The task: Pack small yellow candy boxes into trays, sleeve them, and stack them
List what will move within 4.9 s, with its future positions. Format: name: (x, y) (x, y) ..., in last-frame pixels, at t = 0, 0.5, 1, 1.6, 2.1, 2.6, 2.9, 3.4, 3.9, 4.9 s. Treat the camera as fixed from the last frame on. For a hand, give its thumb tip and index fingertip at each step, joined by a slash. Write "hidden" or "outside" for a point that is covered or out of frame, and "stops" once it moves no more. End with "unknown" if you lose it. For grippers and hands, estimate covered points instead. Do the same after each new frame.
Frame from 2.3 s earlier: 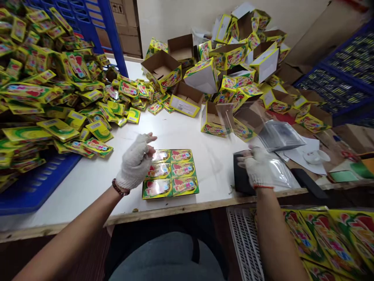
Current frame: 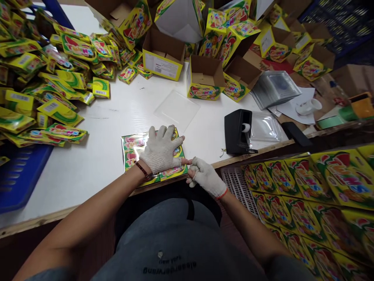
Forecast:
yellow tray filled with candy boxes: (153, 156) (152, 155) (154, 152) (154, 154) (153, 155) (149, 154) (155, 136) (158, 132) (155, 135) (153, 138)
clear plastic sleeve: (152, 155) (149, 153) (149, 150) (152, 154) (152, 155) (148, 152) (154, 134) (154, 130) (154, 133) (155, 135)
left hand: (186, 162)/(182, 138) (184, 158)/(181, 136) (184, 157)/(181, 135) (186, 166)/(181, 137) (177, 151)/(182, 137) (147, 188)/(159, 174) (158, 164)/(169, 158) (157, 161)/(170, 155) (158, 164)/(167, 158) (169, 159)/(165, 160)
right hand: (184, 172)/(185, 168) (253, 141)/(250, 146) (249, 158)/(245, 164) (190, 151)/(196, 154) (178, 152)/(181, 152) (176, 171)/(164, 164) (245, 139)/(240, 134) (255, 152)/(253, 153) (235, 166)/(239, 175) (167, 160)/(174, 165)

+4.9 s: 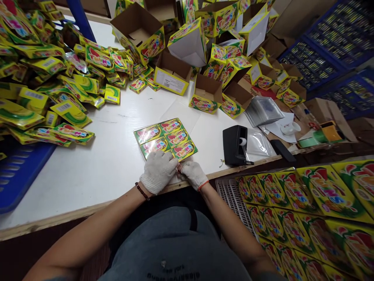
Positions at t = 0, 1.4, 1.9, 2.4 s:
yellow tray filled with candy boxes: (165, 143) (171, 140) (173, 136) (173, 141)
clear plastic sleeve: (165, 141) (170, 139) (172, 135) (172, 139)
right hand: (173, 166)/(179, 171) (260, 152)/(250, 155) (251, 167)/(248, 170) (231, 173)/(232, 182)

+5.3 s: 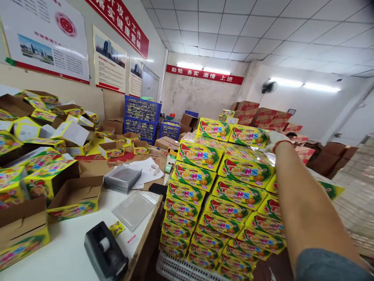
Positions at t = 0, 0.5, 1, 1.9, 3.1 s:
open yellow cardboard tray: (76, 198) (76, 198) (20, 248) hidden hidden

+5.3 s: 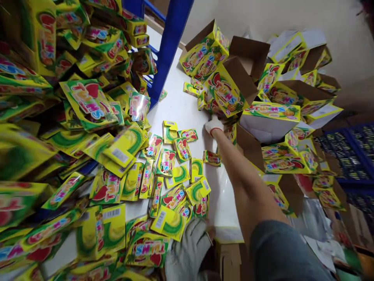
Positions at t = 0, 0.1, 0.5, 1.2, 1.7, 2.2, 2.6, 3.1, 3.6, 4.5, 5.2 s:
small yellow candy box: (212, 158) (203, 129) (242, 180) outside outside outside stops
small yellow candy box: hidden hidden hidden outside outside outside (174, 278) outside outside (200, 263) (194, 258)
left hand: (217, 279)/(213, 233) outside/(224, 246) (205, 271)/(214, 242) outside outside outside outside/(180, 264) outside outside/(210, 280) outside/(203, 250) outside/(205, 246)

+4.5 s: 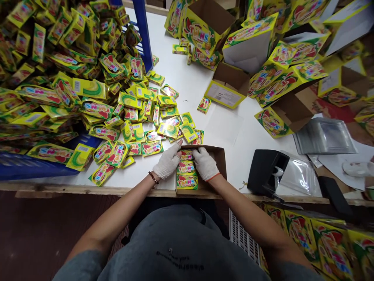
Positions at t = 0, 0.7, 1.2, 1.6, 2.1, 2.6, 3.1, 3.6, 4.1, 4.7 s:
small yellow candy box: (154, 136) (168, 126) (202, 185) (200, 184) (207, 184) stops
small yellow candy box: (188, 132) (188, 132) (188, 132) (191, 133) (209, 144) (205, 164) (201, 179) (205, 170) stops
small yellow candy box: (198, 137) (198, 137) (198, 137) (198, 137) (198, 137) (198, 137) (198, 137) (201, 138) (202, 145) (206, 159)
left hand: (181, 154)/(183, 142) (172, 138)/(174, 126) (184, 138)/(188, 133) (185, 133)/(190, 128) (208, 157)/(207, 157) (200, 164)/(203, 162) (196, 136)/(197, 132) (201, 137)/(201, 131) (196, 146)/(191, 136) (198, 184)/(196, 176)
right hand: (195, 158)/(192, 153) (192, 156)/(186, 148) (207, 186)/(200, 181) (203, 181)/(199, 177) (215, 147)/(208, 139) (212, 161)/(207, 154) (207, 171)/(202, 165) (211, 168)/(207, 163) unknown

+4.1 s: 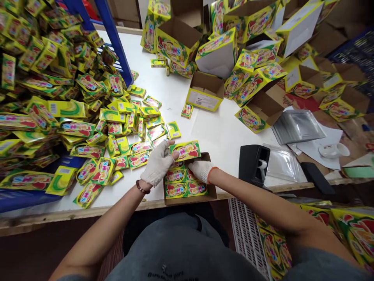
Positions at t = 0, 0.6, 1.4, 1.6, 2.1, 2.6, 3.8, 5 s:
small yellow candy box: (186, 151) (194, 163) (193, 162) (193, 163) hidden hidden hidden hidden
small yellow candy box: hidden (162, 143) (162, 143) (164, 143) (183, 189) (176, 194) stops
small yellow candy box: hidden (140, 150) (140, 150) (140, 150) (140, 150) (146, 168) (173, 175) hidden
small yellow candy box: hidden hidden hidden hidden hidden (140, 153) (152, 160) (169, 166)
left hand: (179, 152)/(174, 143) (190, 190)/(187, 182) (158, 146)/(159, 143) (157, 150)/(158, 142) (155, 176)/(154, 165) (145, 176)/(144, 167) (157, 170)/(149, 156) (192, 201)/(180, 192)

